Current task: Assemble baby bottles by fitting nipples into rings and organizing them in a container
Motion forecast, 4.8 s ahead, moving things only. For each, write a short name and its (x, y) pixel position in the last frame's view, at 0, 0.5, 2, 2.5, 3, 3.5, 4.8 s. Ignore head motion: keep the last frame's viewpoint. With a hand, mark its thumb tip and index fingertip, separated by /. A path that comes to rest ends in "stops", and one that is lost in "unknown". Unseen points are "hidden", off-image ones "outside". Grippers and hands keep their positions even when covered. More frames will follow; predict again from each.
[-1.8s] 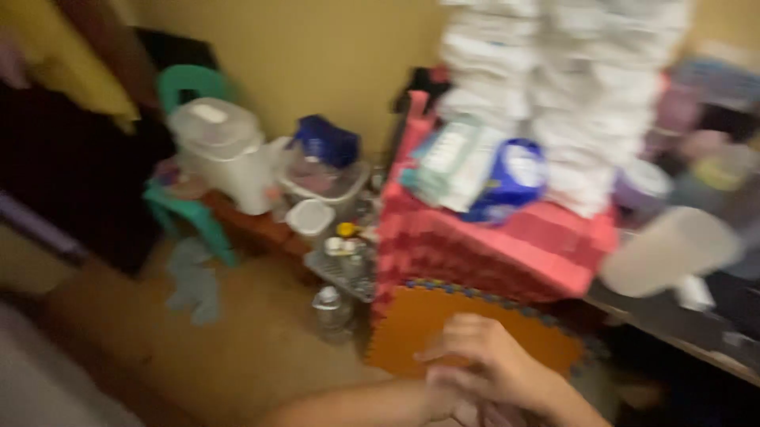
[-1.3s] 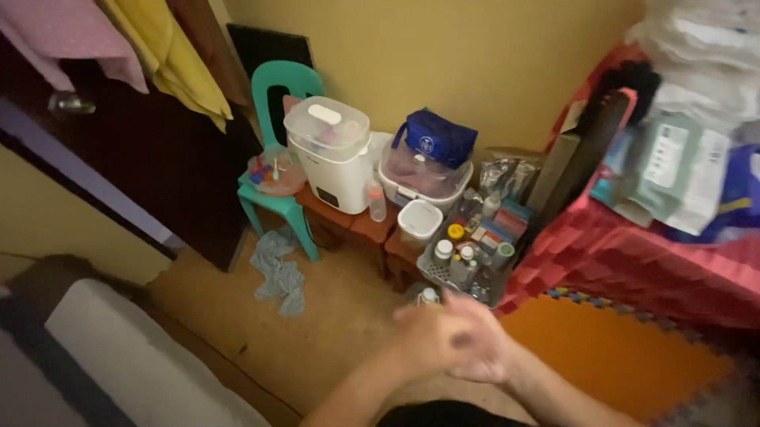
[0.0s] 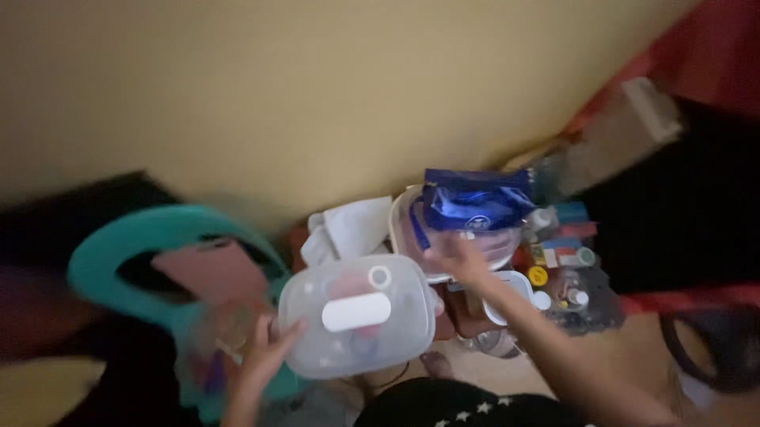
shiny blue pouch: (477, 199) (434, 178) (449, 174) stops
clear sterilizer lid with white handle: (356, 312) (356, 312) (416, 220) (419, 218) (406, 223) stops
clear perforated sterilizer tray: (360, 330) (360, 330) (410, 248) (415, 237) (401, 242) stops
clear baby bottle: hidden hidden (385, 317) (385, 317) (373, 314) (441, 271) (410, 319)
left hand: (301, 321)/(281, 322) (280, 331)/(282, 340) (374, 200)/(353, 192) (373, 214)/(346, 194) (377, 336)/(373, 299) (364, 306)/(358, 292) (395, 336)/(387, 298)
right hand: (429, 257)/(441, 236) (428, 210)/(463, 159) (467, 224)/(462, 239) (466, 224)/(476, 232) (470, 272)/(482, 264) (441, 277)/(426, 267) (411, 367)/(400, 303)

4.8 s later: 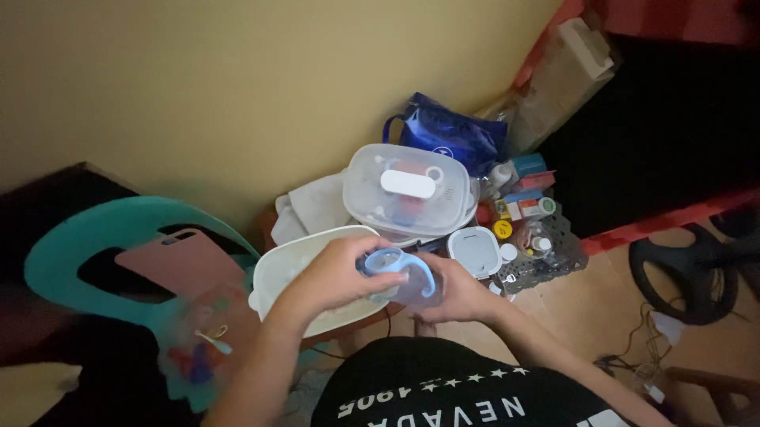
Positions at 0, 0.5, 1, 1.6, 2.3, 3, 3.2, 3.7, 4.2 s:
clear sterilizer lid with white handle: (407, 184) (407, 184) (404, 192) (304, 303) (301, 296) stops
clear perforated sterilizer tray: (405, 199) (405, 199) (405, 199) (405, 199) (405, 199) (405, 199) (394, 189) (398, 185) (413, 195)
clear baby bottle: (413, 282) (449, 272) (507, 258) (491, 235) (501, 240) (501, 242) (499, 244) (496, 245) (492, 239)
light blue bottle handle collar: (392, 263) (445, 251) (523, 240) (503, 217) (516, 221) (515, 224) (512, 226) (508, 225) (505, 218)
left hand: (400, 282)/(392, 251) (441, 264)/(436, 231) (406, 203)/(416, 185) (315, 292)/(280, 274) (362, 185)/(363, 179) (329, 191)/(335, 180) (339, 191)/(345, 184) (329, 188)/(336, 177) (379, 215)/(379, 209)
right hand: (414, 317)/(403, 262) (435, 300)/(449, 245) (480, 271)/(498, 236) (468, 249)/(479, 222) (476, 253)/(489, 224) (477, 256)/(488, 233) (476, 258)/(486, 236) (473, 258)/(482, 239) (467, 249)/(478, 220)

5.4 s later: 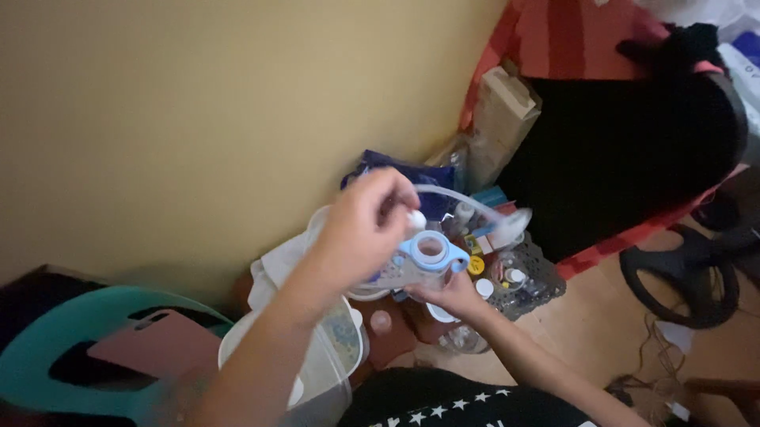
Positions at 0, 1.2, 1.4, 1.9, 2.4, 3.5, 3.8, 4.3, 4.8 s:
clear baby bottle: (427, 267) (437, 281) (431, 281) (432, 280) (432, 282) (450, 271) (454, 269) (443, 272) (433, 280)
light blue bottle handle collar: (430, 249) (447, 258) (439, 261) (440, 263) (438, 266) (457, 257) (460, 255) (447, 253) (440, 261)
clear nipple with weighted straw: (508, 228) (443, 252) (433, 256) (437, 255) (429, 261) (459, 248) (463, 246) (447, 243) (427, 244)
left hand: (401, 206)/(405, 202) (453, 294)/(455, 277) (440, 259)/(433, 246) (446, 283)/(440, 242) (436, 284)/(438, 245) (354, 250)/(352, 224) (355, 257)/(353, 230) (352, 214)/(353, 200) (438, 250)/(426, 230)
right hand: (409, 291)/(416, 248) (415, 302)/(417, 265) (409, 301)/(414, 256) (411, 300)/(412, 265) (413, 301)/(416, 260) (430, 291)/(437, 260) (430, 287)/(440, 256) (425, 288)/(428, 256) (414, 294)/(417, 257)

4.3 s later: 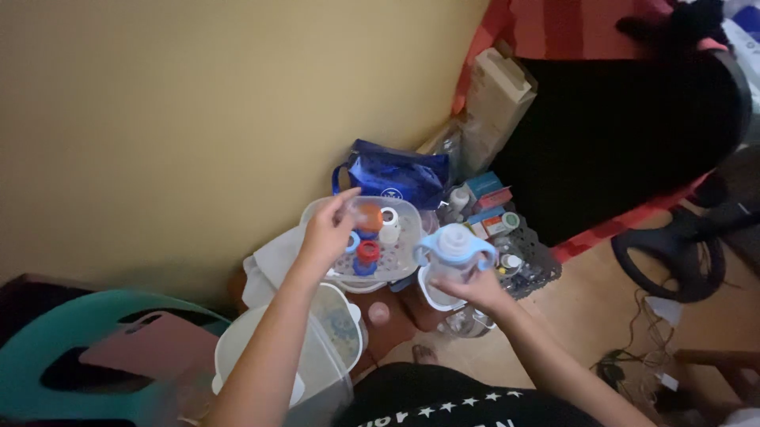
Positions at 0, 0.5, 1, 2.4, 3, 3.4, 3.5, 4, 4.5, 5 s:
clear baby bottle: (450, 268) (441, 277) (444, 275) (442, 264) (430, 252) (415, 256) (414, 256) (416, 256) (413, 254) (404, 263)
light blue bottle handle collar: (455, 249) (448, 258) (450, 255) (445, 226) (438, 213) (423, 213) (421, 212) (422, 218) (418, 216) (409, 224)
clear nipple with weighted straw: (455, 238) (437, 244) (440, 247) (445, 211) (439, 192) (425, 191) (422, 191) (423, 195) (417, 193) (407, 199)
light blue screw ring: (351, 242) (351, 242) (351, 242) (388, 241) (383, 218) (376, 218) (374, 216) (371, 217) (369, 212) (359, 221)
left hand: (356, 211)/(357, 196) (449, 251)/(435, 230) (454, 262)/(441, 237) (386, 228)/(392, 226) (371, 231)/(355, 216) (378, 229)/(378, 204) (377, 227)/(377, 197) (377, 225)/(361, 183) (368, 240)/(372, 214) (370, 213)/(351, 205)
right hand: (432, 285)/(435, 252) (421, 292)/(424, 254) (426, 289)/(429, 256) (442, 282)/(414, 235) (425, 266)/(409, 204) (414, 264)/(400, 231) (412, 264)/(399, 231) (409, 269)/(398, 222) (407, 270)/(396, 218) (399, 278)/(388, 226)

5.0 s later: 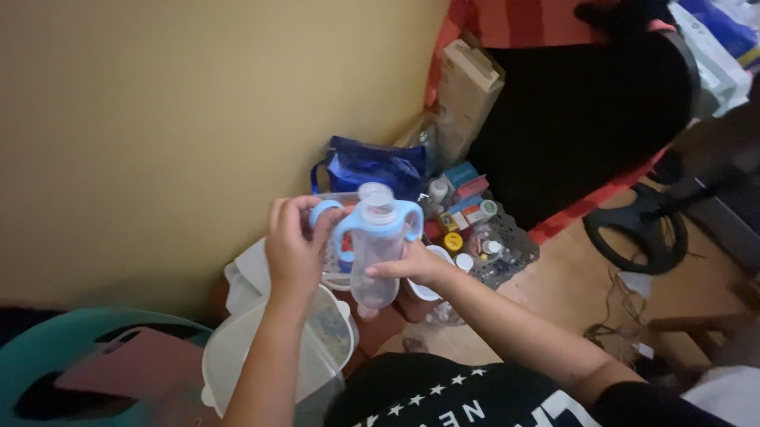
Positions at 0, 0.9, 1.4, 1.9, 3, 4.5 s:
clear baby bottle: (376, 259) (384, 261) (394, 267) (388, 260) (384, 259) (370, 241)
light blue bottle handle collar: (379, 219) (380, 228) (394, 237) (391, 238) (386, 236) (356, 207)
clear nipple with weighted straw: (375, 196) (376, 206) (390, 215) (364, 231) (350, 220) hidden
light blue screw ring: (327, 216) (339, 223) (333, 229) (362, 239) (358, 237) (335, 241)
left hand: (338, 210)/(319, 203) (342, 224)/(320, 218) (316, 215)/(344, 217) (383, 259)/(369, 218) (368, 252)/(351, 207) (316, 227)/(319, 228)
right hand: (372, 273)/(358, 224) (374, 284)/(362, 216) (381, 289)/(370, 229) (375, 286)/(366, 250) (362, 287)/(354, 249) (361, 222)/(363, 203)

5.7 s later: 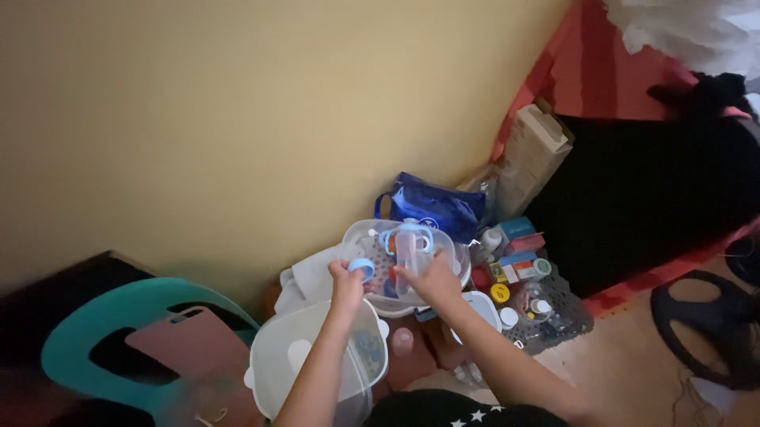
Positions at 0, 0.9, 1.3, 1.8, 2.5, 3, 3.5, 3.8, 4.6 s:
clear sterilizer lid with white handle: (309, 366) (309, 366) (309, 366) (309, 366) (309, 366) (309, 366) (309, 366) (309, 366) (254, 275)
clear baby bottle: (412, 261) (428, 256) (429, 261) (431, 267) (442, 256) (449, 255) (457, 255) (449, 253) (432, 282)
light blue bottle handle collar: (408, 232) (421, 228) (427, 230) (428, 246) (431, 237) (443, 240) (441, 241) (448, 211) (434, 253)
clear nipple with weighted straw: hidden (414, 211) (406, 193) (400, 226) (404, 230) (412, 224) (409, 220) (444, 172) (433, 225)
light blue screw ring: (361, 270) (382, 187) (414, 207) (409, 234) (417, 232) (426, 230) (428, 228) (447, 195) (434, 239)
left hand: (361, 265)/(349, 261) (361, 177)/(389, 185) (414, 209)/(412, 197) (424, 243)/(406, 223) (417, 252)/(422, 221) (430, 249)/(415, 213) (425, 257)/(423, 219) (342, 224)/(302, 204) (271, 278)/(276, 264)
right hand: (397, 270)/(439, 250) (415, 280)/(438, 250) (418, 282)/(439, 245) (414, 284)/(433, 249) (431, 273)/(444, 231) (434, 275)/(448, 235) (447, 293)/(438, 241) (436, 279)/(437, 247) (415, 299)/(439, 250)

